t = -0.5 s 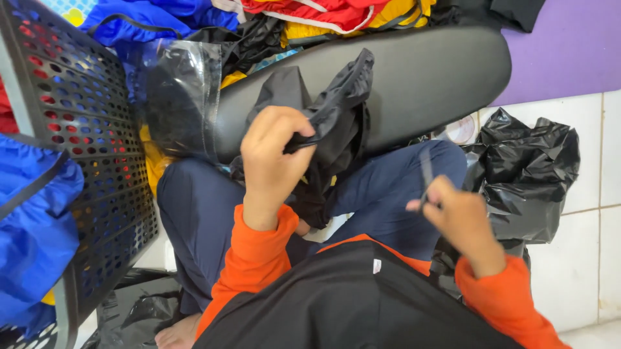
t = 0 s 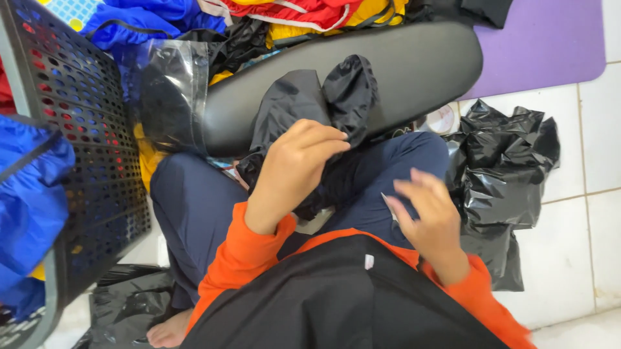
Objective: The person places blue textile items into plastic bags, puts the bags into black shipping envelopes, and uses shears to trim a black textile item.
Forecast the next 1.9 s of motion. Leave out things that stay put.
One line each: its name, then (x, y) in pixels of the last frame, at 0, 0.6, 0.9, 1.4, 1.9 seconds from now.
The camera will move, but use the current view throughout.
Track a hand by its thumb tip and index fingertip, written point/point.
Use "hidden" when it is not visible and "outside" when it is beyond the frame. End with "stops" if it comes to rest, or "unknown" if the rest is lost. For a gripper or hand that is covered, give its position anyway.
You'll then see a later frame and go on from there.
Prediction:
black fabric cover: (312, 109) (340, 164) (343, 112) (352, 55) (344, 65)
left hand: (331, 142)/(346, 144) (288, 164)/(295, 169) (245, 104)/(249, 108) (276, 137)/(278, 142) (263, 88)/(244, 69)
right hand: (389, 200)/(398, 186) (418, 180)/(402, 176) (460, 86)/(442, 76) (427, 106)/(441, 87) (353, 127)/(348, 126)

